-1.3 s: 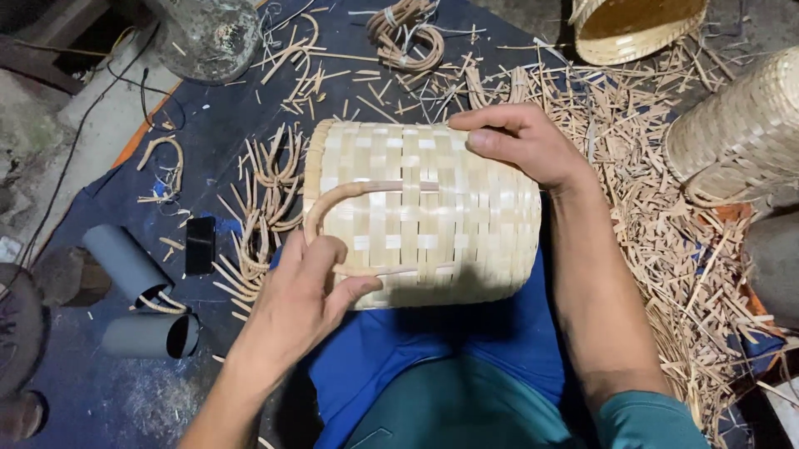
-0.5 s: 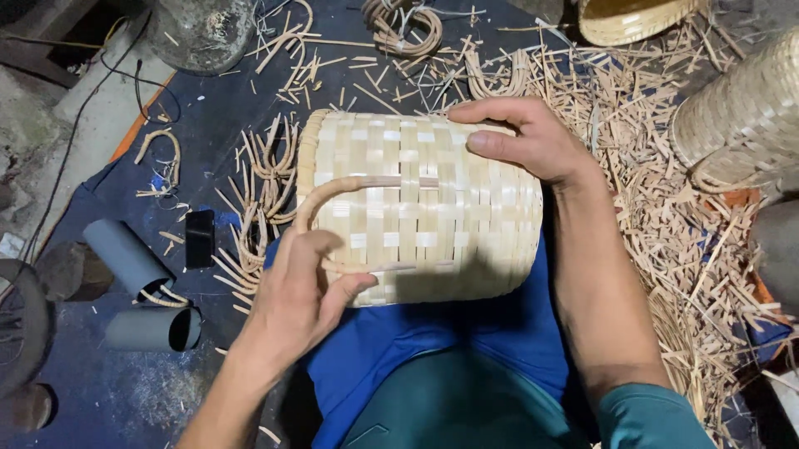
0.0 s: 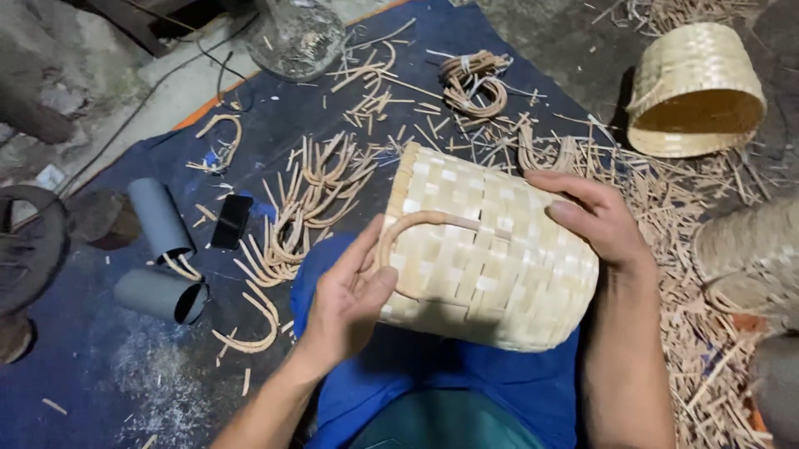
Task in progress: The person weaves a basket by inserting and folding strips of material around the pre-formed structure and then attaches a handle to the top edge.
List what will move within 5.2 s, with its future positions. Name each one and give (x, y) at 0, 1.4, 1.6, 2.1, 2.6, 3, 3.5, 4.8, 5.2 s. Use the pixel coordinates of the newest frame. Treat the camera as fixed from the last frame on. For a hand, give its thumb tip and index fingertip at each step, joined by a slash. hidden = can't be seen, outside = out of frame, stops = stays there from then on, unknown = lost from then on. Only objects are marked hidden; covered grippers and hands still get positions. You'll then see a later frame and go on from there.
woven bamboo basket: (487, 247) (357, 203) (286, 158) (194, 183) (360, 189) (435, 250) (457, 266) (441, 274) (449, 301)
U-shaped rattan handle: hidden hidden hidden hidden hidden hidden (574, 226) (671, 251) (706, 261)
left hand: (389, 275)/(378, 221) (293, 198)/(302, 174) (241, 236)/(240, 206) (137, 270)/(125, 231) (242, 229)/(250, 189) (350, 275)/(344, 240) (337, 228)/(336, 217) (377, 271)/(371, 254) (401, 250)/(389, 235)
right hand: (551, 212)/(535, 184) (572, 127)/(569, 125) (493, 211)/(494, 218) (438, 275)/(442, 271) (510, 177)/(497, 180) (536, 262)/(544, 194) (519, 334)/(558, 250) (634, 278)/(668, 226) (715, 238)/(736, 208)

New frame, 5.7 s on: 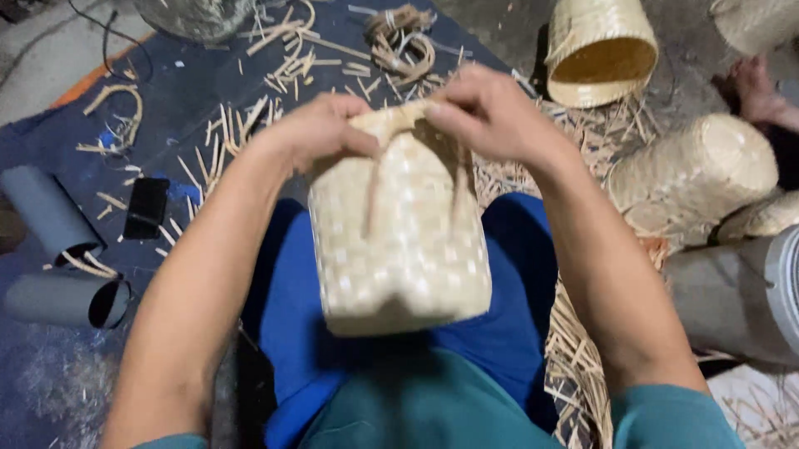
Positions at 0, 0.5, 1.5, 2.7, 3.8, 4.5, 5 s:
woven bamboo basket: (399, 224) (391, 222) (398, 243) (387, 250) stops
U-shaped rattan handle: (409, 135) (409, 134) (416, 138) (431, 160) (433, 119) (422, 166) (417, 145)
left hand: (378, 149)/(379, 136) (376, 128)/(376, 123) (378, 168)/(376, 135) (384, 214)/(383, 123) (386, 211)/(379, 135) (390, 205)/(387, 140) (378, 159)/(386, 137)
right hand: (433, 113)/(431, 105) (415, 129)/(411, 118) (403, 115)/(392, 106) (434, 137)/(423, 129) (444, 93)/(438, 86) (420, 153)/(413, 142) (464, 193)/(435, 144)

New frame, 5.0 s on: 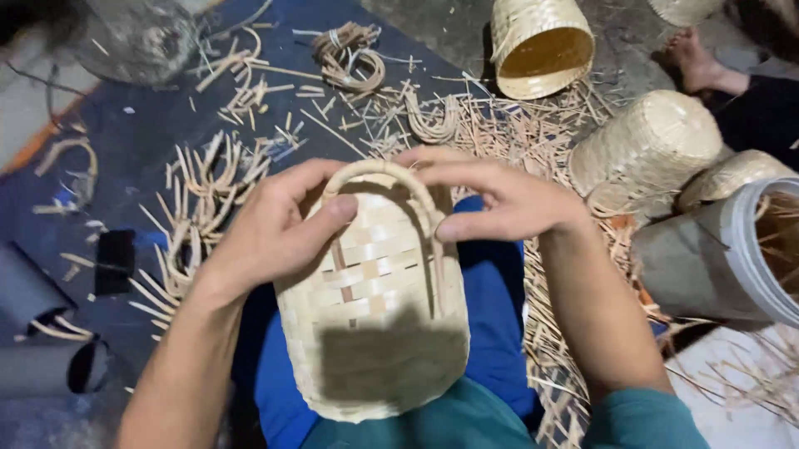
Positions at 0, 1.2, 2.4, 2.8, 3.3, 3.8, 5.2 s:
woven bamboo basket: (372, 299) (394, 278) (410, 276) (412, 264) (409, 236) (386, 267) (380, 296)
U-shaped rattan handle: (387, 187) (329, 367) (339, 346) (345, 353) (347, 257) (346, 199) (348, 180)
left hand: (350, 207)/(355, 181) (343, 293)/(356, 249) (352, 264)/(364, 249) (354, 274)/(366, 259) (317, 186)/(361, 206) (273, 199)/(281, 199) (299, 183)/(318, 191)
right hand: (440, 230)/(404, 185) (415, 284)/(414, 218) (404, 290)/(414, 212) (400, 295)/(416, 213) (409, 222)/(421, 170) (429, 170)/(412, 142) (360, 166)/(391, 164)

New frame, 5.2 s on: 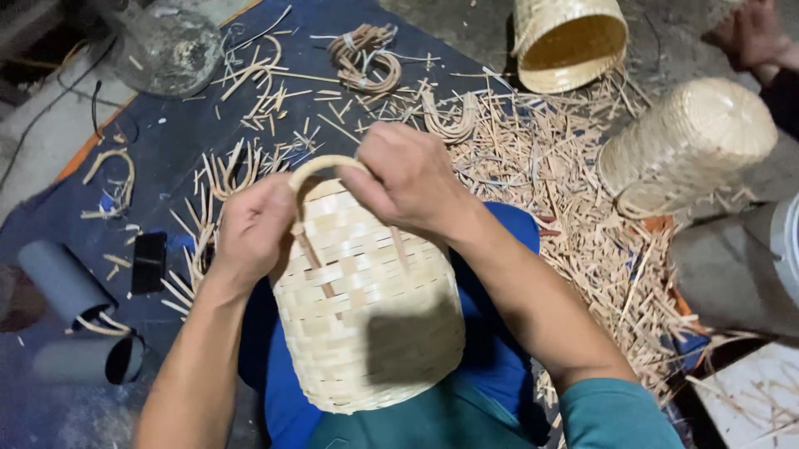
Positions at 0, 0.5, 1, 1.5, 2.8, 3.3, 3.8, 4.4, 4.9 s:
woven bamboo basket: (368, 299) (377, 307) (384, 313) (383, 310) (362, 312) (359, 313) (358, 310) (356, 319) (360, 310)
U-shaped rattan handle: (335, 185) (324, 197) (309, 210) (322, 212) (359, 219) (360, 213) (365, 208) (365, 234) (362, 212)
left hand: (289, 190)/(312, 196) (256, 182)/(305, 183) (247, 200)/(300, 194) (275, 193)/(310, 194) (326, 200)/(331, 198) (344, 246)/(334, 201) (348, 237)/(336, 202) (357, 264)/(339, 209) (341, 246)/(333, 200)
right hand: (341, 172)/(373, 168) (325, 181)/(363, 174) (313, 203)/(352, 185) (342, 206)/(376, 199) (350, 213)/(344, 206) (354, 218)/(346, 200) (356, 203)/(351, 188) (352, 241)/(348, 229) (370, 205)/(348, 186)

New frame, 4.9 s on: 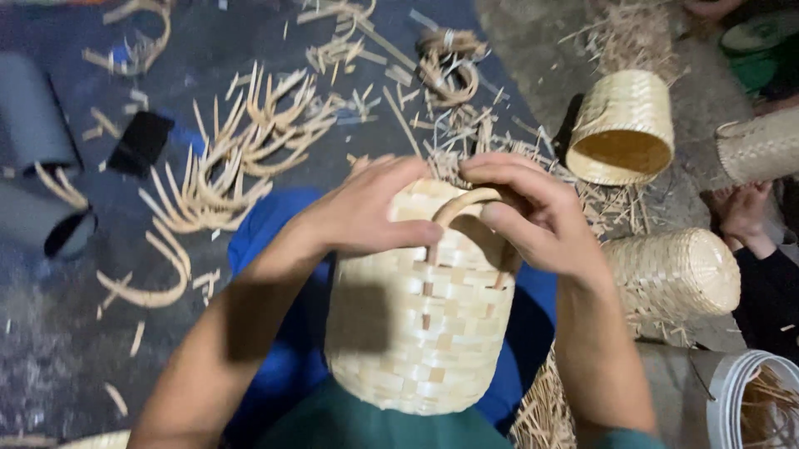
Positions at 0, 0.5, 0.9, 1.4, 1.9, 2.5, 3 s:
woven bamboo basket: (422, 302) (450, 223) (473, 242) (471, 250) (478, 243) (476, 238) (473, 233)
U-shaped rattan handle: (469, 215) (400, 159) (393, 236) (401, 245) (421, 239) (429, 220) (418, 213)
left hand: (435, 235)/(434, 188) (351, 184)/(346, 184) (341, 270)/(358, 236) (421, 238)/(389, 223) (424, 230)/(426, 217) (408, 261)/(426, 215) (429, 275)/(408, 258)
right hand: (486, 213)/(472, 186) (591, 208)/(555, 180) (565, 231)/(540, 192) (555, 238)/(533, 193) (553, 226)/(525, 193) (550, 211)/(522, 184) (552, 201)/(525, 177)

